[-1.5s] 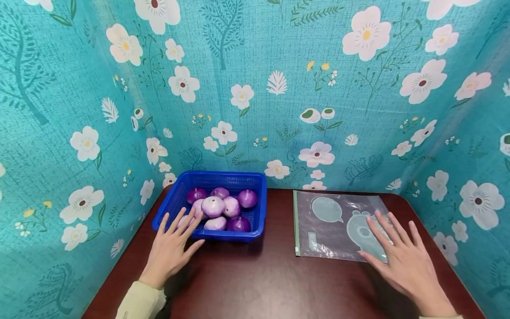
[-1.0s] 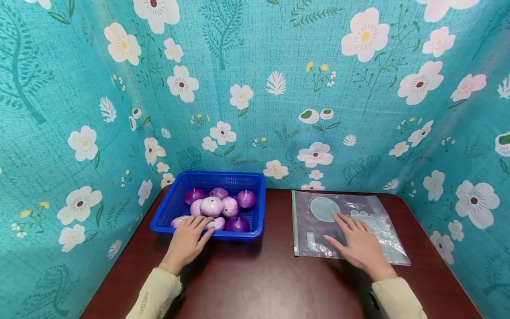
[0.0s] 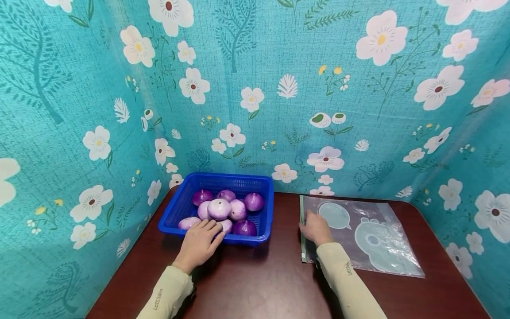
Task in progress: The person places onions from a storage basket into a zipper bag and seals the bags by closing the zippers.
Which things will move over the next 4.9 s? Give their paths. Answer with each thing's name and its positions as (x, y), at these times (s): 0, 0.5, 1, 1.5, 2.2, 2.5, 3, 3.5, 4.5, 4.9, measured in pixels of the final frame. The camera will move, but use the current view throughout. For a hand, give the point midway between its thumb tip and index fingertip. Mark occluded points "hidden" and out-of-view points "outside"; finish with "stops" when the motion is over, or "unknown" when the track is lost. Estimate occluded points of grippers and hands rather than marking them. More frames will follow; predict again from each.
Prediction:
clear zipper bag: (357, 234) (356, 234) (357, 234) (357, 234) (357, 234) (357, 233) (355, 232) (352, 230) (349, 226) (349, 227)
right hand: (308, 223) (310, 225) (311, 225) (310, 226) (310, 226) (310, 225) (312, 220) (313, 215) (316, 208) (316, 208)

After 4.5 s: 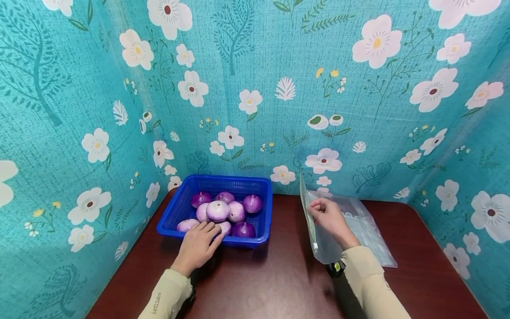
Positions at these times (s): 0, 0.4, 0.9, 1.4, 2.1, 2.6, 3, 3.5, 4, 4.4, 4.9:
clear zipper bag: (347, 227) (347, 227) (347, 228) (340, 228) (338, 228) (325, 226) (320, 220) (318, 218) (325, 220) (330, 222) (329, 226)
left hand: (227, 234) (226, 234) (256, 227) (300, 214) (300, 216) (290, 212) (283, 206) (277, 204) (281, 207) (297, 207) (301, 211)
right hand: (314, 209) (314, 209) (314, 208) (308, 210) (307, 211) (321, 208) (335, 206) (343, 202) (341, 203) (334, 205) (329, 206)

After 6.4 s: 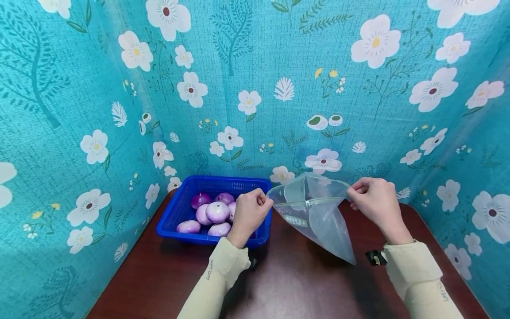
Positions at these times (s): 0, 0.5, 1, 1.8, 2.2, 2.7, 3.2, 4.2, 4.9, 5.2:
clear zipper bag: (316, 213) (318, 217) (321, 218) (330, 223) stops
large pale purple onion: (218, 212) (218, 212) (218, 212) (218, 212) (218, 212) (218, 212) (220, 211) (228, 203) (260, 195) (270, 197)
left hand: (271, 202) (275, 206) (279, 210) (274, 208) (252, 195) (228, 198) (227, 210) (236, 203) (268, 196) (279, 199)
right hand: (355, 192) (343, 196) (337, 198) (335, 198) (334, 198) stops

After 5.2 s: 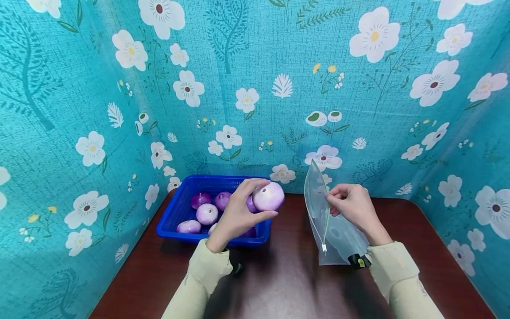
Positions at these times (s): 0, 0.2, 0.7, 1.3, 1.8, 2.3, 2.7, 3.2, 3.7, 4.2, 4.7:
large pale purple onion: (269, 197) (273, 197) (306, 195) (306, 201) (321, 216) stops
two-tone purple onion: (214, 229) (214, 229) (214, 229) (214, 229) (214, 229) (214, 229) (214, 229) (214, 229) (224, 228) (225, 223) (235, 204)
left hand: (278, 198) (283, 199) (316, 197) (316, 203) (313, 205) (273, 205) (233, 212) (230, 225) (231, 229) (233, 223) (243, 204)

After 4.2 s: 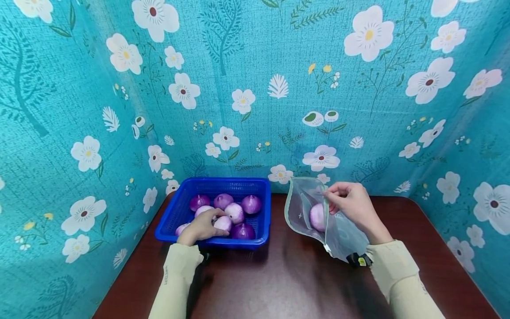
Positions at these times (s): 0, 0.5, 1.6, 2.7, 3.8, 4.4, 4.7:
two-tone purple onion: (222, 225) (231, 206) (279, 208) (318, 226) stops
left hand: (232, 224) (241, 206) (289, 208) (301, 216) (250, 222) (253, 231) (253, 232)

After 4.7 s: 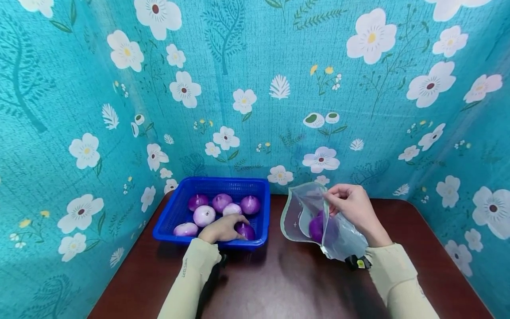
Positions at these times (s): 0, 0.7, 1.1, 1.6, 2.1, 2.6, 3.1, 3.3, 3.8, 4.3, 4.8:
dark purple onion with pale base: (245, 232) (246, 216) (250, 202) (255, 204) (280, 208) (291, 214) (312, 232) stops
left hand: (252, 233) (255, 213) (253, 201) (259, 202) (285, 208) (298, 218) (296, 219) (291, 217) (259, 197) (241, 205) (240, 211)

